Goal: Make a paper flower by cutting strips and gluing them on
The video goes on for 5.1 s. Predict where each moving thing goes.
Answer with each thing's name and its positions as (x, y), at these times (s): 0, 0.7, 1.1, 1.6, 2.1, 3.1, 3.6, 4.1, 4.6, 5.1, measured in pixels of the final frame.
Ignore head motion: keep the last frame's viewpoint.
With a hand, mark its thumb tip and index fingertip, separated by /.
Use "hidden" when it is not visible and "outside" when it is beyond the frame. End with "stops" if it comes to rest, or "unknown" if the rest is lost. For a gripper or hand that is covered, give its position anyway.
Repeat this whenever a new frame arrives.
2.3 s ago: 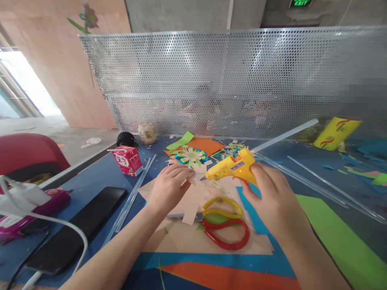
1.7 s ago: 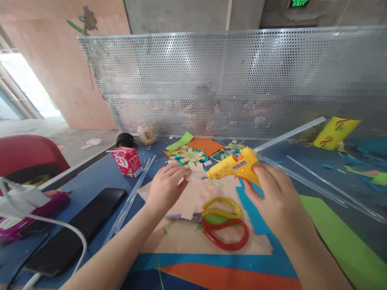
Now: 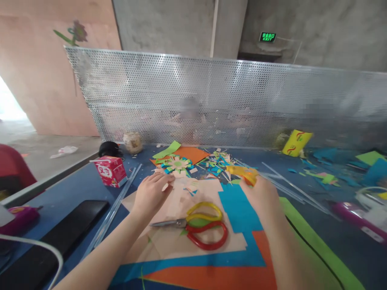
yellow hot glue gun: (247, 174) (268, 194) stops
peach paper flower with blue center: (181, 183) (191, 187) (198, 190) (198, 190) (203, 211) (201, 205) (199, 190) (197, 192) stops
right hand: (243, 179)/(249, 183) (214, 198)/(206, 182) (207, 190)/(207, 188) (214, 191)/(212, 189) (230, 216)/(219, 204) (223, 214)/(217, 203) (210, 191)/(210, 188) (208, 192)/(207, 189) stops

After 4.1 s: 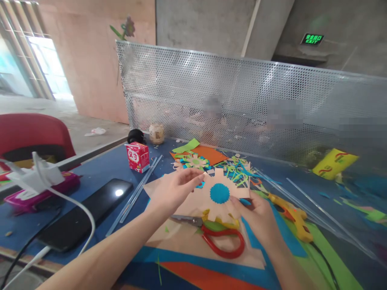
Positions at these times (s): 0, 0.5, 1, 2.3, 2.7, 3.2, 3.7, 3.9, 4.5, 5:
peach paper flower with blue center: (220, 193) (220, 193) (218, 194) (221, 196) (225, 201) (225, 196) (228, 196) (227, 197) (222, 191) (222, 192)
left hand: (203, 176)/(203, 176) (204, 177)/(201, 179) (209, 183)/(203, 184) (209, 191)/(204, 186) (213, 200)/(207, 192) (212, 199)/(205, 195) (214, 202)/(208, 198) (211, 201)/(204, 197) (211, 194)/(204, 191) (207, 195)/(200, 190)
right hand: (231, 196)/(229, 192) (232, 195)/(231, 193) (230, 196)/(229, 194) (234, 191)/(234, 197) (238, 189)/(234, 191) (236, 191)/(239, 187) (239, 187)/(243, 194) (239, 188)/(243, 194) (234, 194)/(237, 193) (232, 195)/(238, 196)

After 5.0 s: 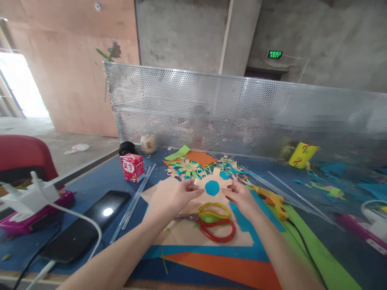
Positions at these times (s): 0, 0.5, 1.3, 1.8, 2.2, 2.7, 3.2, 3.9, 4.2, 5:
peach paper flower with blue center: (212, 188) (231, 177) (231, 181) (231, 181) (231, 180) (222, 177) (217, 182) stops
peach paper strip: hidden hidden hidden (177, 182) (178, 178) (197, 214) stops
left hand: (200, 192)/(194, 189) (202, 200)/(199, 198) (185, 172)/(186, 175) (182, 184)/(179, 177) (177, 177)/(179, 172) (206, 193)/(203, 188) (210, 195)/(204, 180) (202, 195)/(198, 193) (202, 195)/(198, 190) (202, 194)/(197, 187)
right hand: (221, 189)/(226, 189) (236, 181)/(240, 179) (236, 182)/(242, 180) (238, 181)/(243, 181) (237, 181)/(243, 182) (230, 181)/(232, 180) (225, 185)/(227, 183) (222, 189)/(223, 185) (220, 190)/(220, 187) (221, 188)/(222, 189)

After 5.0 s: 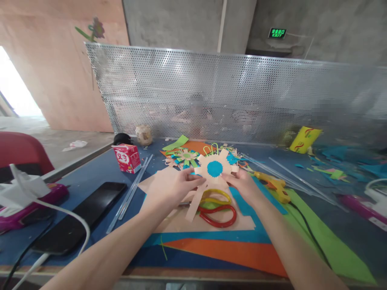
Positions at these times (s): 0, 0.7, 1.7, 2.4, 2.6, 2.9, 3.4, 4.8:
left hand: (201, 181)/(195, 175) (201, 183)/(195, 175) (202, 184)/(199, 184) (201, 183)/(196, 180) (200, 183)/(194, 182) (200, 183)/(194, 183) (203, 179)/(198, 179) (208, 185)/(200, 183)

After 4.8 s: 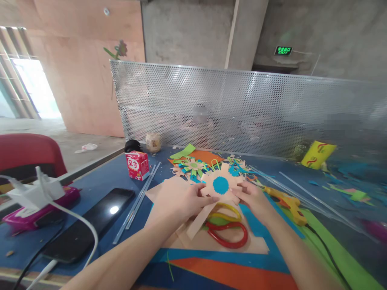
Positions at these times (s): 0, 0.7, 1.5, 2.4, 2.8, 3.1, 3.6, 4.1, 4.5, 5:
yellow hot glue gun: (290, 202) (290, 202) (290, 202) (290, 202) (290, 202) (290, 202) (285, 197) (270, 177) (255, 171) (268, 183)
peach paper flower with blue center: (221, 185) (226, 178) (222, 181) (219, 180) (218, 181) (227, 188) (223, 192) stops
peach paper strip: (200, 220) (200, 215) (215, 222) (214, 222) (213, 221) (211, 218) (207, 215) (212, 213) (198, 207) (197, 202)
left hand: (219, 198)/(209, 196) (217, 195)/(210, 191) (222, 197)/(212, 203) (213, 198)/(202, 204) (212, 198)/(204, 200) (215, 194)/(210, 182) (212, 194)/(210, 193) (207, 193)/(205, 193) (207, 191)/(206, 187) (201, 187)/(201, 186)
right hand: (229, 188)/(232, 188) (229, 189)/(230, 188) (225, 190)/(228, 188) (225, 192)/(226, 187) (225, 191)/(225, 185) (244, 183)/(245, 186) (272, 197)/(292, 203) (263, 182)/(281, 180) (249, 183)/(262, 174) (260, 190)/(276, 188)

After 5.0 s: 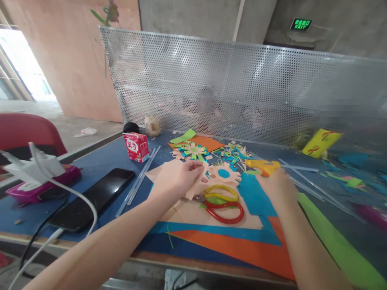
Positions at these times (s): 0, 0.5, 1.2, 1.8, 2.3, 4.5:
yellow hot glue gun: (267, 168) (277, 185) stops
red and yellow scissors: (216, 203) (213, 202) (231, 173) (229, 178) (230, 181) (243, 169)
peach paper strip: (196, 183) (191, 171) (185, 142) (200, 150) (202, 152) (190, 151)
left hand: (200, 169)/(200, 168) (197, 163)/(197, 155) (182, 144)/(178, 131) (200, 156)/(199, 139) (199, 156)/(200, 145) (192, 152)/(192, 149)
right hand: (258, 173)/(274, 173) (220, 209)/(208, 194) (227, 178)/(233, 168) (225, 181)/(227, 176) (225, 182)/(227, 179) (237, 170)/(242, 175)

